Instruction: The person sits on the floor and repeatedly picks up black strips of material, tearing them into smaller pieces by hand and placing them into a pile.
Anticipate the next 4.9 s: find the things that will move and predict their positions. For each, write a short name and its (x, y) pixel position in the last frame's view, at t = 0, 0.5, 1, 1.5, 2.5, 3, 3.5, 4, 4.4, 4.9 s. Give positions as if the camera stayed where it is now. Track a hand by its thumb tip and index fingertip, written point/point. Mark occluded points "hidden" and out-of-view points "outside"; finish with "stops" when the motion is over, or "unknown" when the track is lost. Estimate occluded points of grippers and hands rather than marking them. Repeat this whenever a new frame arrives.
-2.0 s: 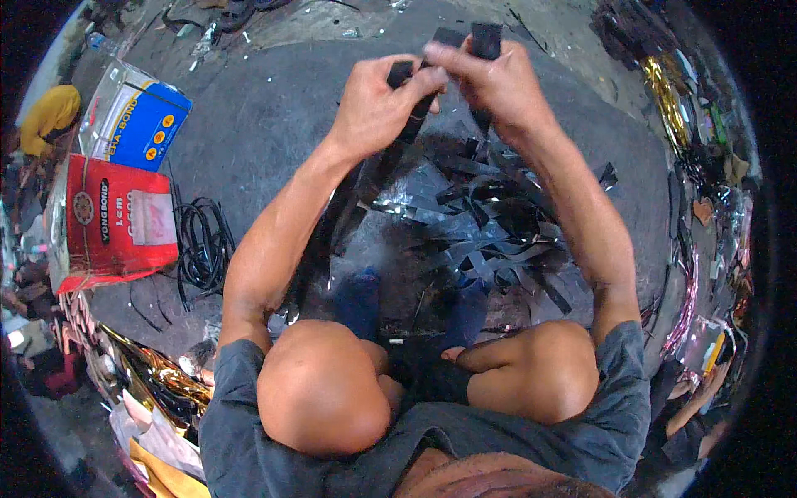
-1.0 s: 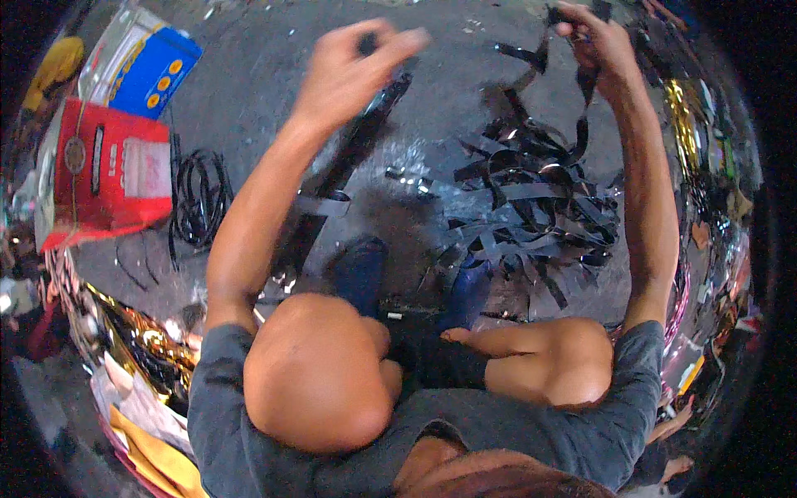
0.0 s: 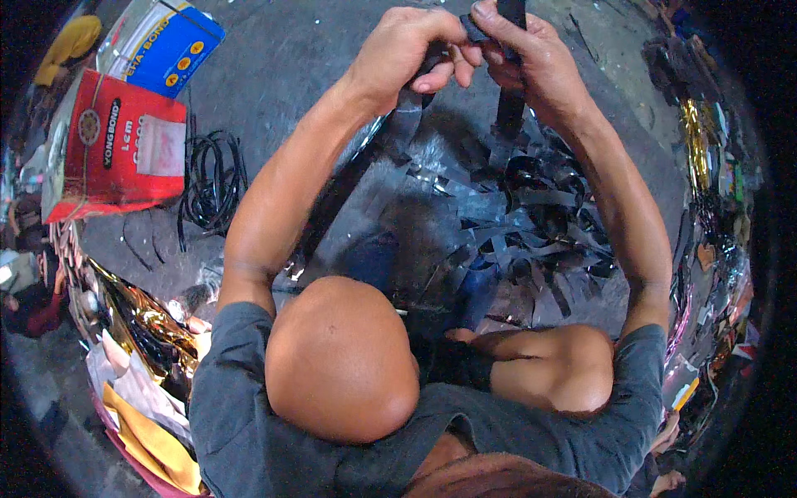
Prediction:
black strip: (508, 62) (611, 97) (598, 58) (551, 87) hidden hidden hidden hidden hidden hidden
black strip: hidden hidden hidden hidden (382, 125) (428, 138) (463, 146) (469, 92) (437, 142) (442, 168)
left hand: (466, 34)/(471, 62) (219, 95)/(236, 89) outside/(390, 19) (535, 54)/(583, 28) (395, 134)/(377, 122) (439, 124)/(446, 134) (468, 147)/(475, 150) (429, 105)/(460, 71) (482, 165)/(466, 176) (202, 127)/(207, 131)
right hand: (485, 4)/(486, 44) (647, 110)/(632, 99) (571, 73)/(596, 57) (550, 43)/(529, 52) (554, 149)/(558, 139) (445, 120)/(436, 122) (601, 82)/(596, 84) (528, 86)/(508, 101) (481, 145)/(474, 160) (680, 211)/(677, 197)

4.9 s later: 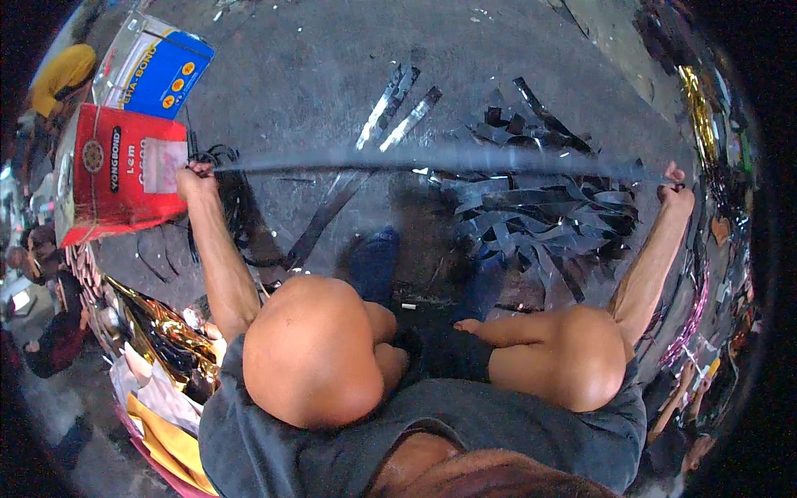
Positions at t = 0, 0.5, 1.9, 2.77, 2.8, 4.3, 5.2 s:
black strip: (436, 159) (693, 251) hidden hidden hidden hidden hidden
black strip: (364, 174) (364, 174) (447, 107) (414, 141) (414, 145) (633, 150) hidden
black strip: hidden (376, 138) (376, 138) (376, 138) (376, 138) (376, 138) (439, 132)
left hand: (202, 141)/(207, 144) (252, 115)/(241, 116) (439, 119)/(441, 114) (480, 136)/(469, 151) (483, 138)/(475, 153) (511, 184)/(514, 164) (422, 125)/(428, 125)
right hand: (690, 187)/(687, 173) (739, 217)/(731, 232) (627, 87)/(622, 84) (487, 130)/(482, 141) (492, 132)/(486, 143) unknown

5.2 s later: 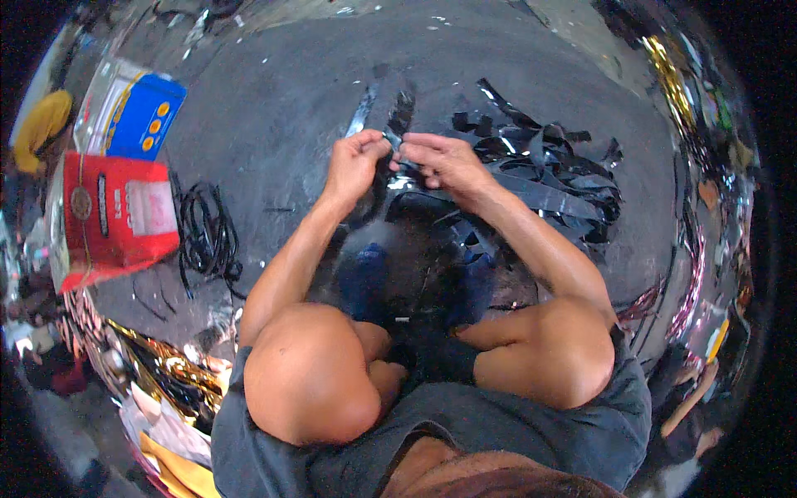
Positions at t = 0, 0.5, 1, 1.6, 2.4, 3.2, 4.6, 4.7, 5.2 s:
black strip: (390, 149) (459, 149) (431, 133) (377, 111) (398, 135) (484, 186) hidden hidden hidden
black strip: (356, 124) (356, 124) (356, 124) (356, 124) (356, 124) (356, 124) (405, 170) (386, 155) (408, 175)
left hand: (389, 142)/(396, 141) (438, 154)/(440, 161) (411, 141)/(418, 127) (367, 124)/(376, 102) (449, 153)/(427, 169) (154, 219)/(160, 206) (402, 171)/(404, 175) (386, 155)/(391, 155) (392, 175)/(400, 174)
right hand: (413, 148)/(413, 151) (460, 112)/(482, 127) (473, 131)/(467, 132) (548, 73)/(520, 88) (447, 145)/(435, 154) (641, 146)/(635, 147) (575, 84)/(573, 97) (583, 93)/(577, 106) (563, 79)/(558, 84)

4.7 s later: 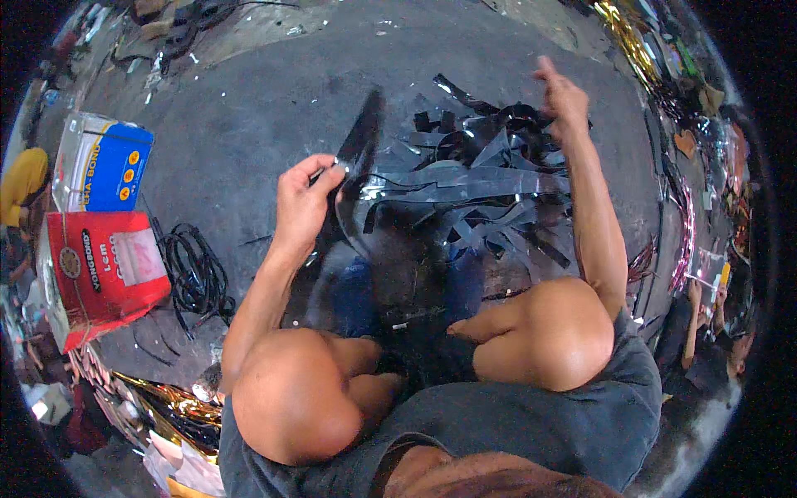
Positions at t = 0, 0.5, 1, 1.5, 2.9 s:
black strip: (346, 172) (366, 188) (386, 171) (372, 134) (602, 133)
left hand: (348, 171)/(353, 170) (356, 190)/(363, 188) (360, 191)/(382, 168) (306, 171)/(318, 142) (149, 194)/(158, 194)
right hand: (535, 70)/(532, 84) (513, 60)/(509, 66) (407, 131)/(405, 143) (462, 100)/(451, 105) (662, 118)/(654, 115)

